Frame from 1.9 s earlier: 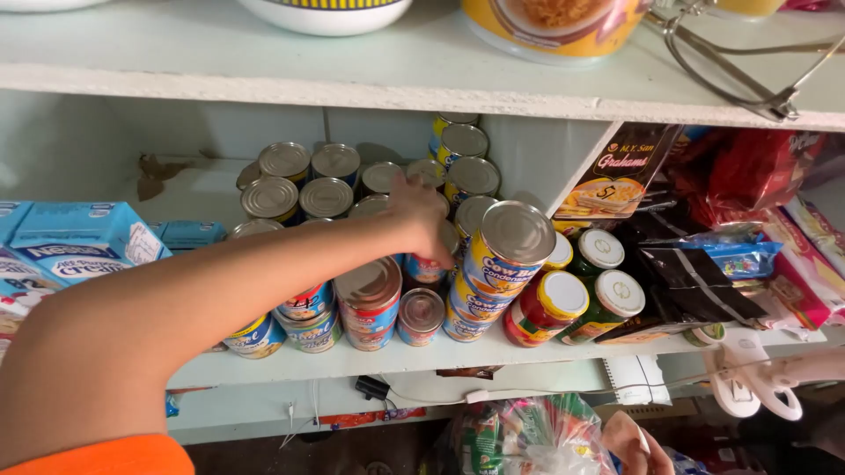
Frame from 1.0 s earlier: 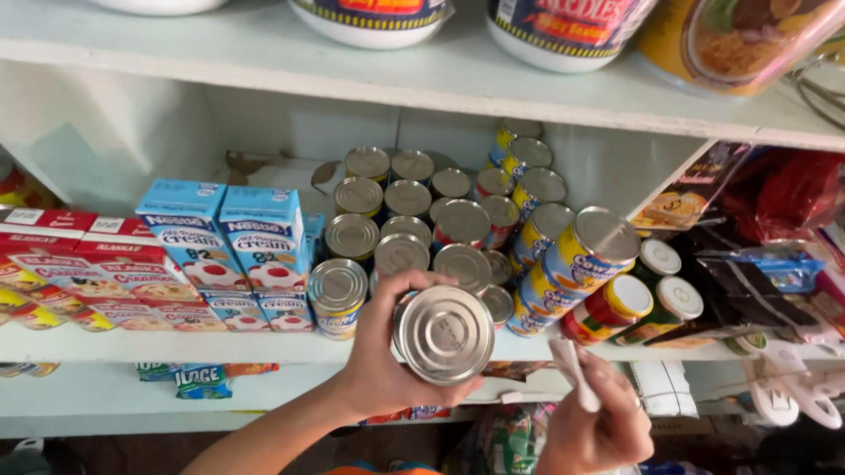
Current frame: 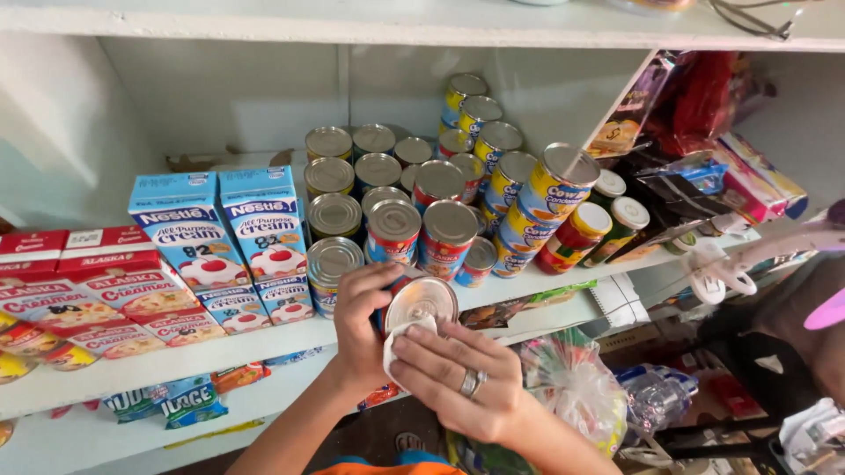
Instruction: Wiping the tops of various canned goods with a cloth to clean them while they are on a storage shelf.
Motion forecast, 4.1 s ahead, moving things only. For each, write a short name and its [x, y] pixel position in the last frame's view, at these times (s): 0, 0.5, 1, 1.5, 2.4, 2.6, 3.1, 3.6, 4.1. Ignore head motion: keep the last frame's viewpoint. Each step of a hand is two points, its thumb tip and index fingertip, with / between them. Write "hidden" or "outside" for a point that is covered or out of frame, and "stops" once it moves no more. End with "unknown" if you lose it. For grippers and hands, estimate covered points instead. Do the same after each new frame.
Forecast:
white wiping cloth: [400, 346] [412, 332] [387, 368] [417, 316] [405, 324] [390, 338] [390, 317] [433, 331] [397, 378]
tall red and blue milk can: [415, 309] [406, 344] [407, 354] [404, 328] [399, 340] [397, 343] [389, 338] [378, 320] [376, 305]
left hand: [412, 316]/[388, 297] [444, 369]/[391, 324] [418, 368]/[391, 331] [437, 354]/[390, 302] [429, 356]/[389, 308] [428, 361]/[394, 313] [424, 369]/[385, 309] [388, 352]/[382, 334] [384, 297]/[378, 341]
right hand: [435, 389]/[393, 358] [442, 363]/[420, 337] [393, 421]/[377, 402] [438, 323]/[419, 303] [417, 313]/[403, 300] [402, 324]/[390, 315] [390, 322]/[401, 319] [424, 327]/[448, 349] [392, 352]/[403, 380]

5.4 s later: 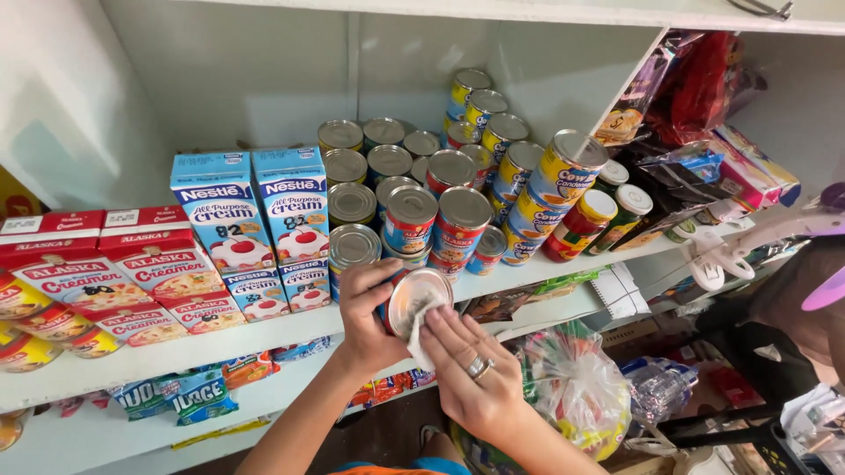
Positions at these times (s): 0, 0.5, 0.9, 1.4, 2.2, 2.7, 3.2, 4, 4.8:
white wiping cloth: [421, 332] [414, 326] [413, 325] [388, 310] [486, 293] [423, 319] [402, 329] [453, 316] [525, 284]
tall red and blue milk can: [413, 303] [401, 304] [389, 302] [393, 300] [376, 327] [394, 331] [382, 330] [409, 314] [467, 271]
left hand: [433, 325]/[391, 291] [428, 338]/[379, 298] [406, 350]/[363, 310] [413, 329]/[363, 302] [416, 340]/[344, 315] [411, 354]/[378, 320] [413, 352]/[362, 314] [432, 338]/[396, 295] [480, 290]/[455, 234]
right hand: [445, 356]/[422, 329] [442, 347]/[417, 318] [436, 360]/[413, 327] [431, 342]/[392, 308] [498, 304]/[490, 285] [440, 323]/[415, 309] [430, 347]/[402, 336] [479, 310]/[454, 319] [562, 276]/[531, 284]

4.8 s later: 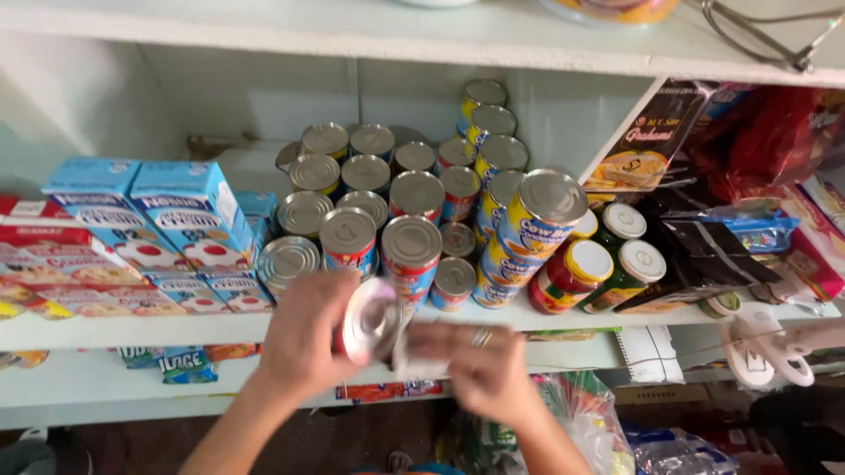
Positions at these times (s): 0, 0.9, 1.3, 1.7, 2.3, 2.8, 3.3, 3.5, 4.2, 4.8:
white wiping cloth: [412, 354] [535, 346] [539, 320] [454, 274] [455, 273] [556, 313] [560, 334] stops
tall red and blue milk can: [366, 319] [309, 183] [381, 194] [431, 248] [409, 208] [317, 181] [309, 190] [317, 194] [303, 197] [303, 197]
short red and blue can marked 42: [349, 243] [349, 243] [349, 243] [349, 243] [349, 243] [349, 243] [349, 243] [349, 243] [316, 242] [292, 255]
left hand: [384, 342]/[354, 277] [347, 175]/[291, 109] [428, 216]/[371, 153] [474, 295]/[416, 277] [438, 235]/[414, 171] [340, 179]/[287, 104] [326, 201]/[287, 124] [345, 170]/[294, 106] [344, 247]/[289, 160] [327, 252]/[278, 188]
right hand: [462, 354]/[418, 356] [542, 355]/[531, 347] [556, 326]/[539, 318] [483, 287]/[451, 281] [500, 274]/[459, 265] [559, 321]/[558, 305] [557, 336]/[558, 328] [564, 343]/[567, 332] [565, 346]/[568, 337] [560, 344]/[561, 334]

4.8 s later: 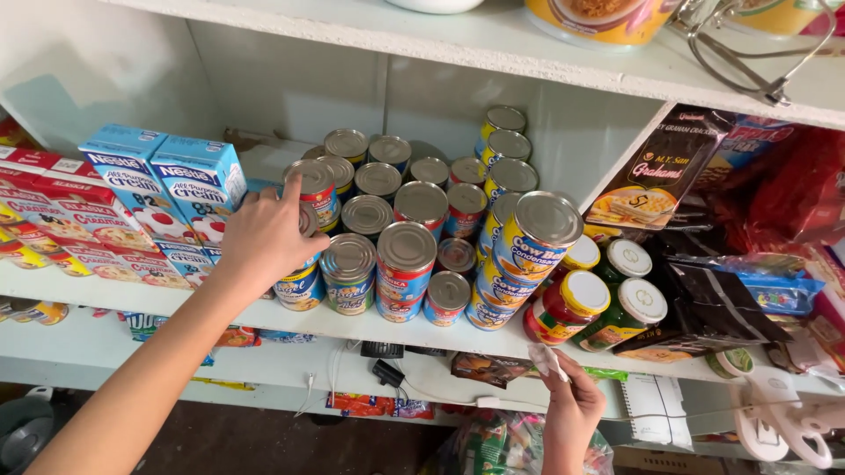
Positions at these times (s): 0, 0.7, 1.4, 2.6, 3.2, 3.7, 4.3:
white wiping cloth: [548, 362] [544, 362] [577, 407] [471, 331] [378, 328] [443, 330] [380, 290]
tall red and blue milk can: [465, 210] [465, 210] [474, 210] [368, 279] [368, 287] [351, 275] [371, 259]
left hand: [331, 239]/[295, 173] [330, 224]/[299, 201] [477, 230]/[487, 158] [406, 316]/[267, 282] [364, 323]/[354, 286] [380, 298]/[319, 265] [376, 280]/[343, 249]
right hand: [547, 365]/[549, 355] [547, 366]/[549, 357] [570, 404]/[571, 393] [475, 332]/[473, 323] [430, 353]/[389, 326] [467, 343]/[444, 330] [409, 325]/[378, 293]

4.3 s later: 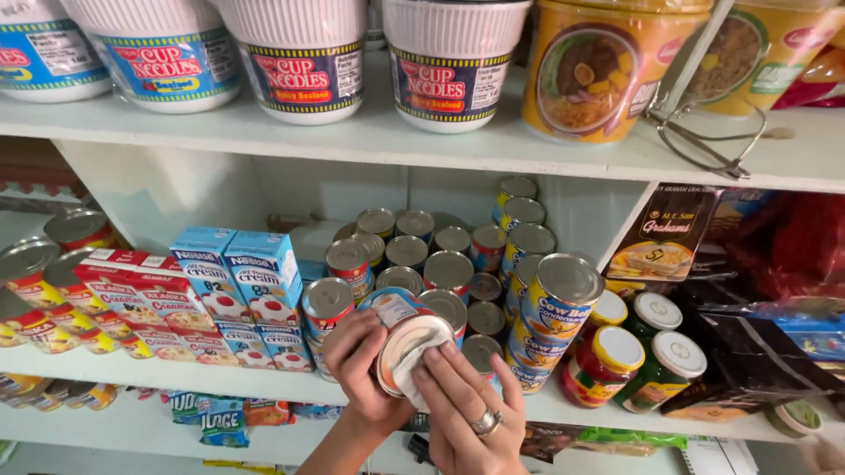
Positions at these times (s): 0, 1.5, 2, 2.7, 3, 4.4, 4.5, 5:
white wiping cloth: [416, 369] [437, 344] [486, 368] [456, 354] [466, 350] [461, 355] [450, 372] [480, 362]
tall red and blue milk can: [407, 340] [427, 347] [446, 352] [453, 347] [456, 354] [461, 335] [451, 332] [468, 341]
left hand: [411, 360]/[381, 332] [445, 375]/[414, 337] [470, 390]/[423, 342] [468, 385]/[443, 336] [470, 390]/[447, 338] [446, 363]/[430, 335] [436, 350]/[422, 325] [479, 375]/[445, 328]
right hand: [445, 402]/[414, 372] [443, 358]/[439, 340] [502, 389]/[478, 367] [463, 403]/[445, 382] [460, 402]/[451, 388] [454, 417]/[434, 392] [451, 435]/[431, 408] [494, 401]/[478, 370]

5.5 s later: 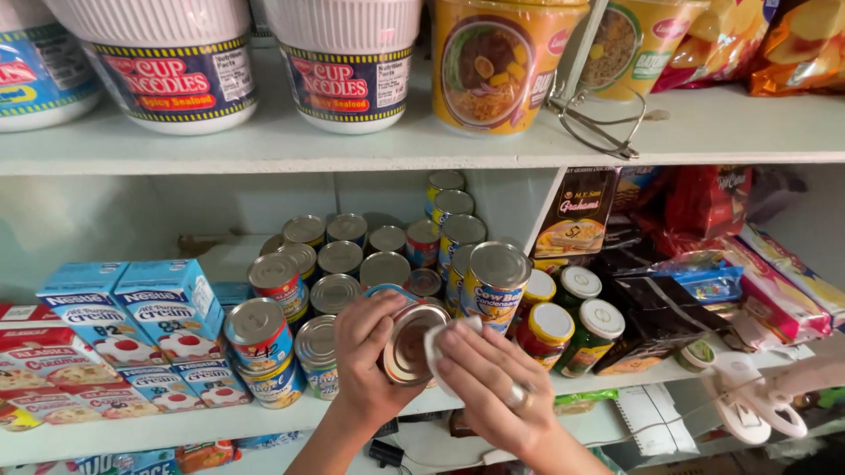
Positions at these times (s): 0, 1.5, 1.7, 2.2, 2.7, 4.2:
white wiping cloth: [444, 352] [412, 415] [407, 417] [402, 397] [395, 394] [435, 311]
tall red and blue milk can: [409, 334] [409, 341] [410, 338] [408, 337] [398, 342] [377, 339]
left hand: [439, 369]/[389, 321] [396, 358]/[396, 330] [393, 353]/[399, 332] [396, 370]/[388, 346] [389, 363]/[385, 345] [404, 337]/[378, 318]
right hand: [462, 380]/[435, 359] [438, 436]/[405, 416] [432, 420]/[403, 410] [431, 390]/[398, 395] [423, 401]/[399, 395] [417, 334]/[429, 336]

